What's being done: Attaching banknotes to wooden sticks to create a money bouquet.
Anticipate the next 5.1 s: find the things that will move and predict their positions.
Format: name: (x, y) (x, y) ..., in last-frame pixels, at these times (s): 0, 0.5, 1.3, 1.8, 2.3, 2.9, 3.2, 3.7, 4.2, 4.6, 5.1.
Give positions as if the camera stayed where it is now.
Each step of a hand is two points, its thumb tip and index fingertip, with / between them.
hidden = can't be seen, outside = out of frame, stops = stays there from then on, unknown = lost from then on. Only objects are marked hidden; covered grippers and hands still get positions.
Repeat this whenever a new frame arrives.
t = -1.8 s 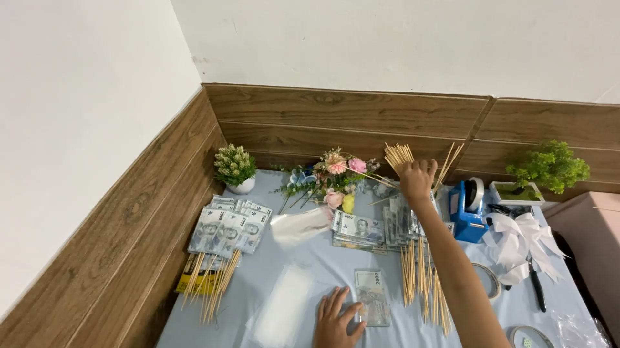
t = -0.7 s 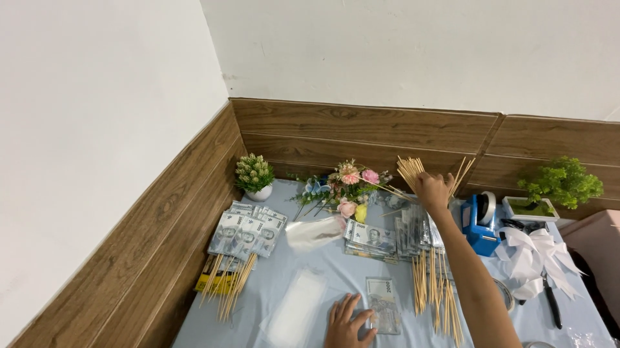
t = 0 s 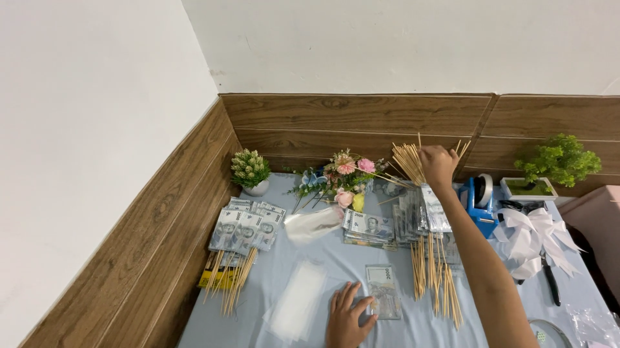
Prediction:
wooden stick: (421, 158) (402, 321) (392, 314) (392, 323) stops
left hand: (375, 314)/(373, 300) (378, 314)/(373, 298) (376, 306)/(379, 296) (378, 306)/(379, 294) (390, 319)/(382, 292) stops
right hand: (420, 150)/(417, 150) (396, 292)/(392, 279) (391, 314)/(388, 305) (387, 315)/(387, 308) (395, 316)/(386, 307) (398, 315)/(387, 307) (402, 314)/(390, 304) (496, 211)/(494, 209) (478, 206)/(477, 211) (476, 213)/(481, 216) (488, 230)/(489, 231)

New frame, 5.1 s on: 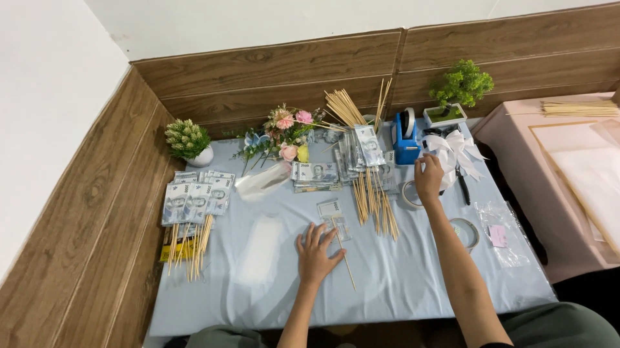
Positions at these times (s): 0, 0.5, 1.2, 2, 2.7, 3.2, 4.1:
left hand: (343, 250)/(336, 231) (346, 249)/(337, 230) (346, 248)/(339, 229) (345, 250)/(338, 229) (336, 243)/(331, 231) (329, 241)/(333, 231) (331, 237)/(334, 229)
right hand: (418, 160)/(420, 160) (357, 221)/(350, 213) (337, 218)/(320, 191) (337, 219)/(325, 189) (341, 221)/(328, 193) (422, 142)/(423, 139) (411, 146)/(419, 149)

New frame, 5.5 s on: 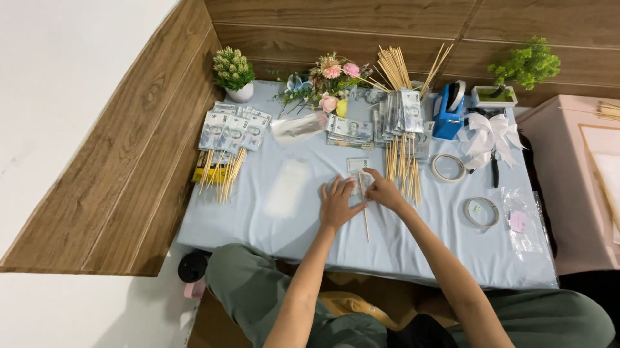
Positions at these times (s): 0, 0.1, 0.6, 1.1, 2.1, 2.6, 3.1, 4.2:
banknote in clear sleeve: (359, 177) (359, 177) (359, 177) (359, 177) (359, 177) (360, 180) (370, 172) (420, 115)
wooden stick: (364, 208) (364, 208) (364, 208) (364, 208) (364, 208) (365, 204) (382, 203) hidden
left hand: (368, 204)/(355, 185) (368, 204)/(355, 183) (369, 205)/(359, 187) (371, 206)/(361, 194) (369, 208)/(360, 194) (340, 212)/(342, 203) stops
right hand: (366, 194)/(359, 171) (367, 195)/(362, 170) (362, 203)/(358, 169) (367, 200)/(361, 168) (368, 205)/(366, 171) (366, 218)/(376, 219) (383, 212)/(386, 213) (364, 204)/(364, 201)

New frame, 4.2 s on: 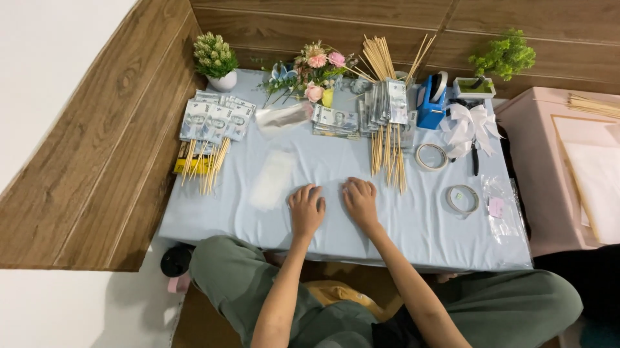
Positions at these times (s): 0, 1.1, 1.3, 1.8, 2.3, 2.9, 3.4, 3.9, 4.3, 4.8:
clear plastic sleeve: (273, 178) (278, 176) (277, 176) (277, 174) (277, 175) (276, 177) (273, 174) (276, 172) (278, 171) (322, 104)
left hand: (321, 199)/(321, 190) (264, 187)/(260, 186) (265, 183)/(262, 186) (259, 180)/(259, 180) (263, 179)/(260, 180) (258, 177)/(260, 176) (262, 170)/(263, 171) (264, 169)/(263, 171) (251, 174)/(267, 170) (253, 173)/(269, 172)
right hand: (344, 190)/(344, 187) (346, 189)/(344, 186) (345, 189)/(345, 186) (345, 188)/(344, 185) (344, 189)/(343, 186) (345, 189)/(343, 186) (344, 186)/(342, 184) (287, 162)/(280, 174) (278, 160)/(274, 162) (327, 92)/(321, 86)

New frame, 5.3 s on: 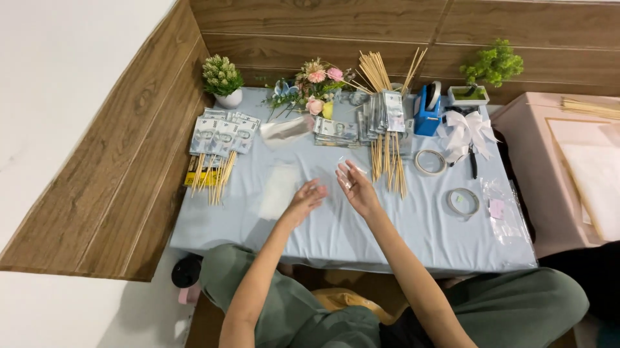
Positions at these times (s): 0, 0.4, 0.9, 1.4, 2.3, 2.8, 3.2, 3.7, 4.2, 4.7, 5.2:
clear plastic sleeve: (340, 176) (340, 197) (335, 188) (329, 190) (318, 174) (317, 173) (312, 173) (318, 175) (325, 169) stops
loose blue banknote: (335, 129) (335, 129) (335, 129) (335, 129) (335, 129) (333, 124) (335, 121) (351, 175) (362, 177) (369, 175) (368, 170)
left hand: (322, 189)/(318, 179) (318, 206)/(316, 189) (305, 182)/(307, 173) (341, 191)/(340, 185) (333, 178)/(331, 175) (332, 176)/(331, 174) (329, 172)/(328, 170) (337, 169)/(335, 167) (343, 168)/(341, 165) stops
right hand: (351, 169)/(346, 160) (366, 190)/(363, 182) (364, 190)/(363, 186) (353, 187)/(351, 183) (349, 139)/(344, 131) (349, 132)/(346, 132) (350, 123)/(348, 123) (364, 181)/(361, 179) (377, 178)/(385, 167) (381, 180)/(382, 178) (378, 178)/(381, 172)

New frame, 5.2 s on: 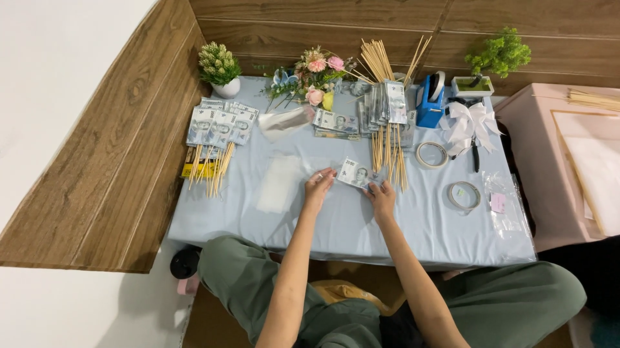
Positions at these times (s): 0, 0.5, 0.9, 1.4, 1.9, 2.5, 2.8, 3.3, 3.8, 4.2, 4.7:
clear plastic sleeve: (315, 170) (315, 169) (315, 171) (316, 171) (319, 172) (331, 177) (332, 177) (334, 179) (334, 180) (330, 178) (327, 174)
loose blue banknote: (358, 175) (357, 178) (354, 180) (352, 182) (349, 182) (344, 182) (340, 182) (338, 181) (336, 182) (333, 180) (329, 177)
right hand: (370, 182)/(374, 176) (368, 182)/(370, 180) (367, 183)/(368, 181) (363, 185)/(362, 184) (362, 187)/(361, 185) (355, 187)/(355, 184) (351, 187)/(351, 183) (355, 187)/(358, 187) (350, 185)/(354, 186) stops

